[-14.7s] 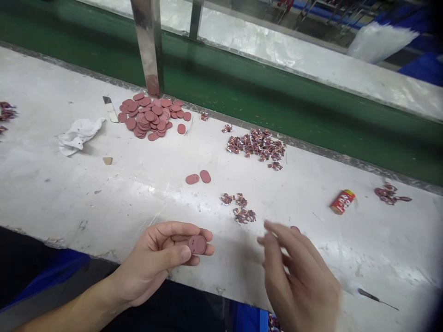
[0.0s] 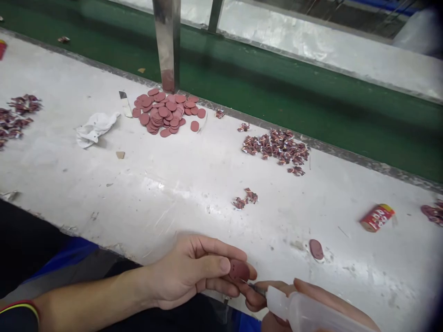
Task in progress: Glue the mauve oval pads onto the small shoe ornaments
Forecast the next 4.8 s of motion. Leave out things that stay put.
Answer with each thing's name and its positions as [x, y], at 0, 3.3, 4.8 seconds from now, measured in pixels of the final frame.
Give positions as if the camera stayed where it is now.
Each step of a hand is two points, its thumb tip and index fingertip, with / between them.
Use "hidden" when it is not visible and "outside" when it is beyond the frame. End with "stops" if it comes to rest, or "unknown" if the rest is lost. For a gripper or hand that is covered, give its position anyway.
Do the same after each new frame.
mauve oval pad: [239, 270] [215, 259] [213, 254]
left hand: [236, 261]/[245, 259] [212, 249]/[220, 241] [217, 257]/[221, 238]

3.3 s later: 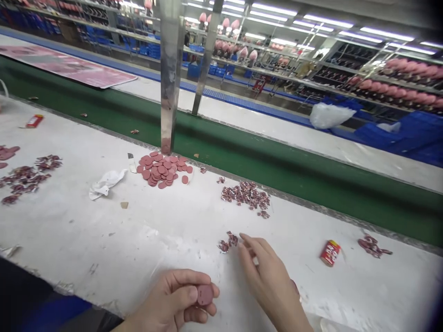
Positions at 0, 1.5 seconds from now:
left hand: [202, 287]/[207, 282] [206, 295]/[209, 278]

